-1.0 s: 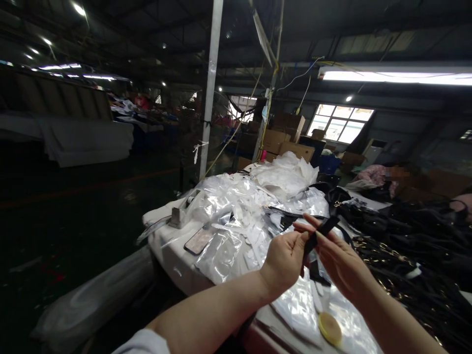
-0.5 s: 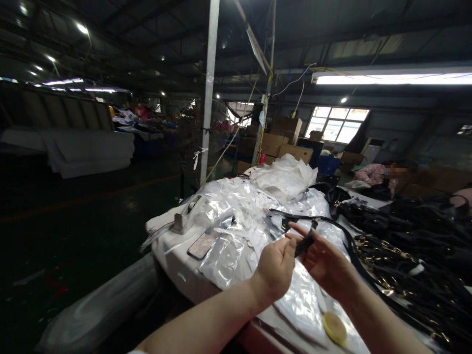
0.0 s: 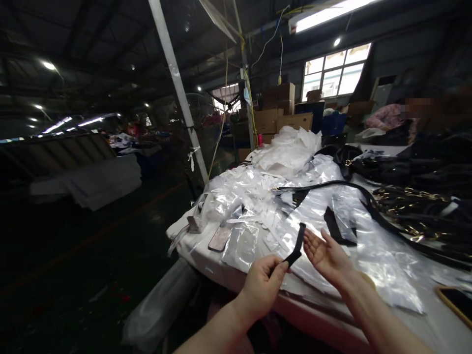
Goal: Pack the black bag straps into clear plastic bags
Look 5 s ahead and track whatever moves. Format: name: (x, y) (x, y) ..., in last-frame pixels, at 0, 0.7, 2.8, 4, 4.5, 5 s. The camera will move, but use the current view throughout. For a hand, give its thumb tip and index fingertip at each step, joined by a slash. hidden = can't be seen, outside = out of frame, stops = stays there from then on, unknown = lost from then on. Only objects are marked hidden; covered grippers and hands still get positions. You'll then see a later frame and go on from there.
black bag strap with clear plastic sleeve: (294, 256) (305, 260) (306, 256) (316, 258) (308, 234) (300, 185)
left hand: (288, 262)/(291, 274) (293, 274)/(294, 287) (300, 265)/(302, 280) (309, 274)/(315, 279) (301, 236)/(313, 255) (293, 172)/(304, 194)
right hand: (314, 233)/(306, 229) (329, 221)/(323, 218) (311, 228)/(299, 235) unknown

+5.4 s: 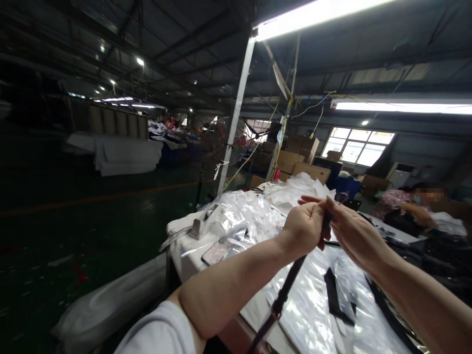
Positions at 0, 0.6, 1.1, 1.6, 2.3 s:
black bag strap with clear plastic sleeve: (302, 258) (243, 303) outside outside outside
left hand: (329, 201)/(329, 225) outside outside outside outside

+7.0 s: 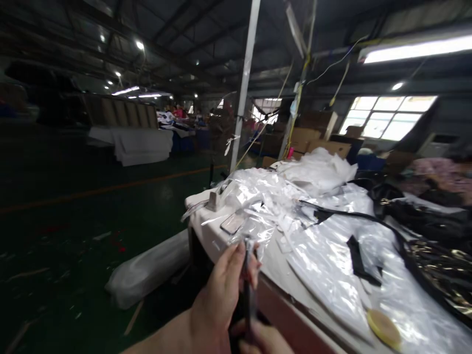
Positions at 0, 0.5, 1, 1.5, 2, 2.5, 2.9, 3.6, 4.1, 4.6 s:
black bag strap with clear plastic sleeve: (249, 275) (283, 305) (257, 264) (277, 313) (259, 320) (274, 304) (274, 331) (281, 327) outside outside
left hand: (243, 244)/(257, 252) (267, 308)/(268, 328) (240, 237)/(253, 253) (279, 321)/(266, 327) (266, 288)/(265, 322) (264, 273)/(280, 290) (275, 296)/(273, 313) (266, 291)/(274, 309) outside outside
right hand: (250, 332)/(242, 329) (305, 309)/(297, 316) (272, 331)/(263, 320) (296, 319)/(289, 327) (278, 313)/(282, 345) (278, 308)/(268, 311) (277, 336)/(272, 338) (284, 335)/(274, 328) (278, 327)/(279, 337) (295, 238)/(296, 243)

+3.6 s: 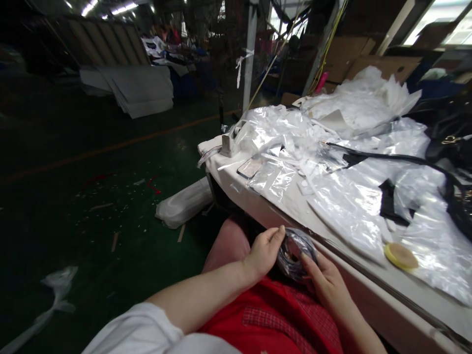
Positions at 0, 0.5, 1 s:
black bag strap with clear plastic sleeve: (297, 254) (267, 283) (264, 273)
left hand: (285, 228)/(291, 241) (282, 277)/(283, 288) (278, 274)/(280, 281)
right hand: (300, 259)/(289, 253) (294, 253)/(294, 259) (316, 182)/(315, 187)

